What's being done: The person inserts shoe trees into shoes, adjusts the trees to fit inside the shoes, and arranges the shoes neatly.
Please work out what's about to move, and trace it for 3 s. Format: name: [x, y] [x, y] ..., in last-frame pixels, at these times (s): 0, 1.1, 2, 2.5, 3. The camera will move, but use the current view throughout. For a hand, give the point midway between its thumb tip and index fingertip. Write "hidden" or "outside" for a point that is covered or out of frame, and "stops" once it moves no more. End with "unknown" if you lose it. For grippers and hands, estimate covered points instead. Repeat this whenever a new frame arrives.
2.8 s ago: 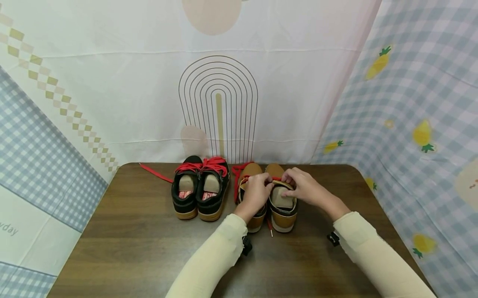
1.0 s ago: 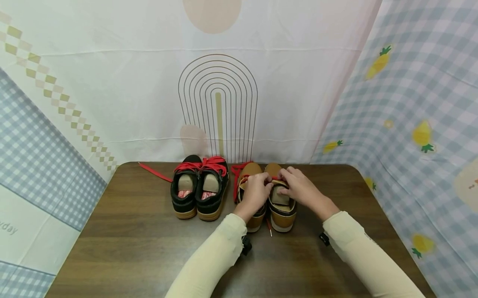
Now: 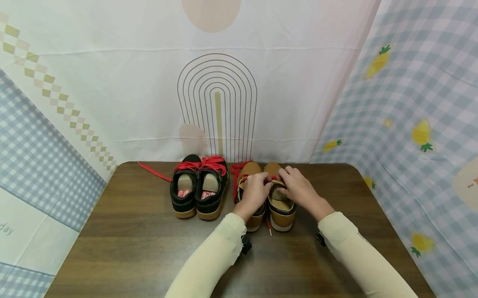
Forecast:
left hand: [274, 182] [276, 182] [242, 184] [242, 189] [240, 188]
right hand: [281, 186] [280, 184] [293, 192] [291, 193] [285, 191]

